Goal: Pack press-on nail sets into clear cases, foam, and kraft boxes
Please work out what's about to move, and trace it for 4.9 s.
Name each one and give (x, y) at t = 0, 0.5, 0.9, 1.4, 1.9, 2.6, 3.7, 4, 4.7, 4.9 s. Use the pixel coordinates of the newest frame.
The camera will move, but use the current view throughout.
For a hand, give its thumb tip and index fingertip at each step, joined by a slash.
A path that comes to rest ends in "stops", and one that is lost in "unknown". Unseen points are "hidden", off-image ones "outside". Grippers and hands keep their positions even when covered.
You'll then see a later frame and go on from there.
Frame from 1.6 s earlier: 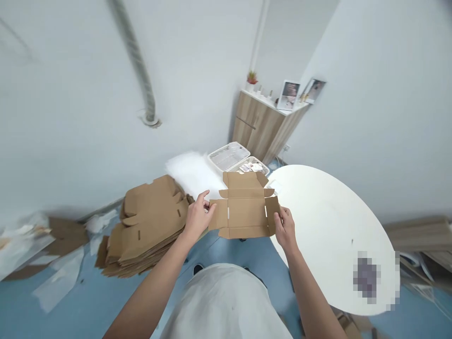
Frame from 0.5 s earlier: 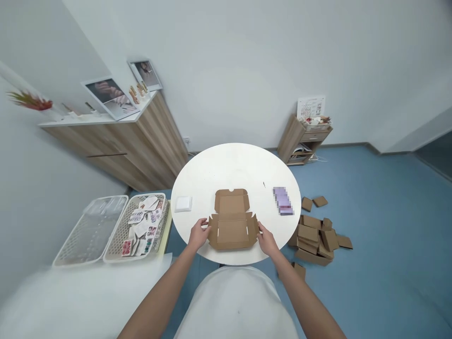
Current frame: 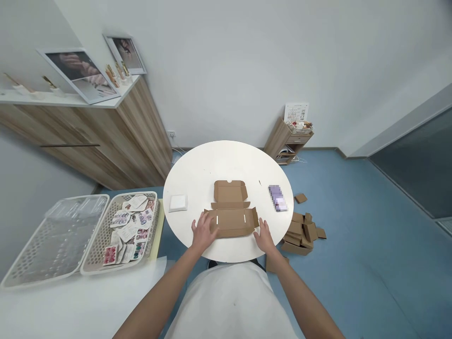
kraft cardboard mailer box: (231, 217) (231, 214) (230, 213) (231, 214) (232, 225) (228, 227) (223, 231) (224, 231) (229, 229) (230, 228)
left hand: (215, 229)/(213, 218) (224, 242)/(225, 229) (223, 234)/(225, 221) (226, 236)/(227, 211) (224, 250)/(228, 224) (204, 244)/(203, 233) (207, 244)/(205, 237) (207, 244)/(207, 237) (221, 260)/(215, 226) (224, 258)/(217, 225)
right hand: (255, 232)/(259, 218) (249, 203)/(253, 195) (246, 197)/(243, 198) (249, 206)/(246, 207) (243, 252)/(237, 222) (237, 254)/(237, 223) (235, 263)/(229, 228) (236, 264)/(230, 230) (251, 240)/(259, 225) (254, 233)/(254, 226)

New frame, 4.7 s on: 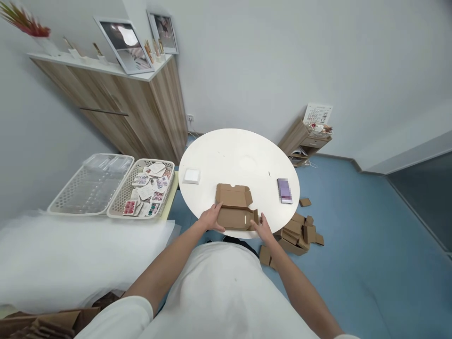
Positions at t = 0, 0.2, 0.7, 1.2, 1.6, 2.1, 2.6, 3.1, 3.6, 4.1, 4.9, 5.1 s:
kraft cardboard mailer box: (234, 209) (235, 208) (236, 209) (240, 209) (243, 204) (253, 190) stops
white foam-wrapped nail case: (191, 175) (191, 175) (191, 175) (191, 175) (191, 175) (191, 175) (191, 175) (191, 175) (192, 176) (201, 177) (252, 195) (253, 195)
left hand: (224, 232)/(222, 204) (227, 231)/(224, 203) (230, 235)/(225, 206) (235, 228)/(223, 207) (239, 222)/(229, 210) (251, 204)/(240, 193) (242, 211)/(231, 202) (199, 191)/(193, 187) (190, 179)/(186, 176) (197, 183)/(195, 179) (252, 205)/(248, 204) (251, 207)/(248, 204)
right hand: (253, 222)/(263, 211) (258, 216)/(258, 212) (251, 222)/(251, 220) (252, 221)/(256, 216) (258, 215)/(258, 212) (267, 202)/(265, 197) (269, 208)/(271, 202) (225, 196)/(225, 193) (195, 180)/(197, 177) (206, 185)/(206, 180) (255, 205)/(253, 199) (254, 206)/(253, 202)

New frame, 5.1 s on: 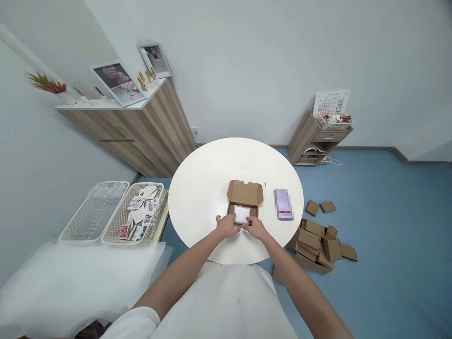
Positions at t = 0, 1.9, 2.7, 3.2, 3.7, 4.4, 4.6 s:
kraft cardboard mailer box: (244, 202) (238, 203) (238, 219) (239, 224) (238, 224) (237, 219) (237, 219)
left hand: (239, 228)/(237, 225) (218, 195)/(227, 198) (213, 208)/(225, 209) (231, 231)/(229, 224) (228, 242)/(223, 222) (223, 219)/(222, 211) (222, 220)/(222, 210)
right hand: (243, 227)/(244, 221) (263, 194)/(250, 197) (267, 210)/(254, 209) (248, 230)/(247, 225) (251, 239)/(254, 224) (255, 214)/(251, 210) (254, 215)/(251, 212)

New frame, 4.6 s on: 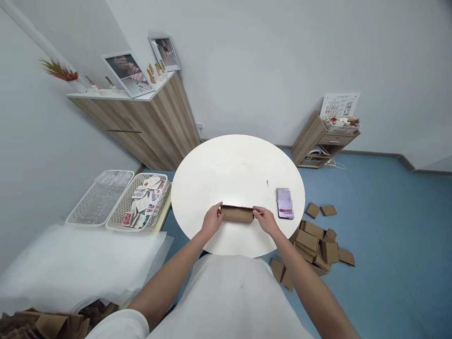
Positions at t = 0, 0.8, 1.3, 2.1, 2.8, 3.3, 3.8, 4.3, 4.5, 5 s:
kraft cardboard mailer box: (237, 214) (238, 214) (234, 221) (223, 229) (226, 231) (271, 237) (351, 268) (349, 261) (349, 261) hidden
left hand: (223, 213)/(223, 203) (219, 206)/(220, 206) (219, 223)/(220, 214) (212, 233)/(204, 220) (215, 228)/(211, 220) (263, 232)/(257, 218) (346, 267)/(336, 251) (328, 266)/(319, 253) (308, 249)/(300, 241) (260, 233)/(256, 227)
right hand: (255, 211)/(252, 208) (259, 209)/(256, 207) (248, 227)/(249, 219) (232, 242)/(236, 234) (242, 238)/(246, 230) (286, 246)/(291, 237) (365, 288)/(374, 287) (346, 274)/(355, 271) (323, 252)/(323, 243) (275, 233)/(271, 229)

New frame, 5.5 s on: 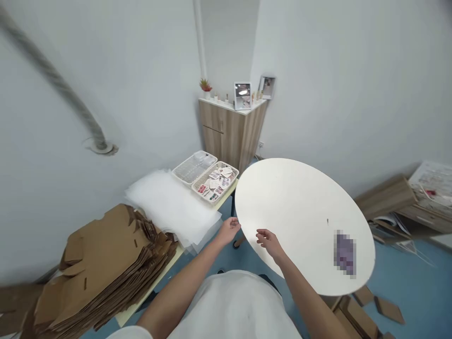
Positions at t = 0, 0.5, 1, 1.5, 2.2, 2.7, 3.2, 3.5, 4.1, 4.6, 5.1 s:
card of reddish press-on nails: hidden hidden hidden (213, 186) (214, 185) (212, 179) (221, 189) (253, 207) (291, 221) (294, 223) (289, 216)
left hand: (240, 224)/(238, 220) (206, 207)/(204, 205) (210, 190)/(209, 188) (212, 189)/(210, 184) (211, 186)/(211, 183) (207, 180)/(209, 180) (214, 193)/(214, 193) (244, 215)/(246, 213) (286, 220)/(283, 217) (290, 221)/(284, 217) (288, 221)/(287, 206)
right hand: (258, 233)/(256, 231) (225, 199)/(224, 198) (218, 184)/(217, 181) (218, 186)/(216, 181) (219, 182)/(215, 182) (216, 173)/(215, 174) (220, 193)/(229, 184) (249, 207)/(257, 204) (297, 223)/(295, 218) (301, 234)/(304, 219) (290, 228)/(297, 215)

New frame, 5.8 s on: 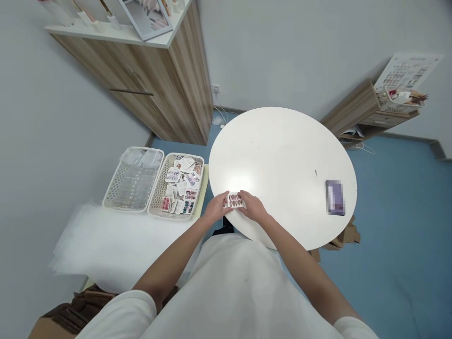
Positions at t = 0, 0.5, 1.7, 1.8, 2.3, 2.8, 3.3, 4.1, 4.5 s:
card of reddish press-on nails: (235, 201) (229, 198) (223, 185) stops
left hand: (233, 209)/(231, 192) (224, 204)/(225, 190) (221, 202)/(220, 189) (221, 202)/(220, 189) (221, 202)/(220, 189) (220, 203)/(218, 190) (222, 226)/(219, 216) (170, 259)/(167, 246) (149, 248)/(149, 235)
right hand: (239, 208)/(237, 194) (231, 208)/(232, 192) (226, 203)/(226, 194) (226, 202)/(226, 194) (226, 202)/(225, 194) (227, 206)/(228, 193) (245, 222)/(241, 207) (187, 248)/(182, 242) (171, 225)/(165, 215)

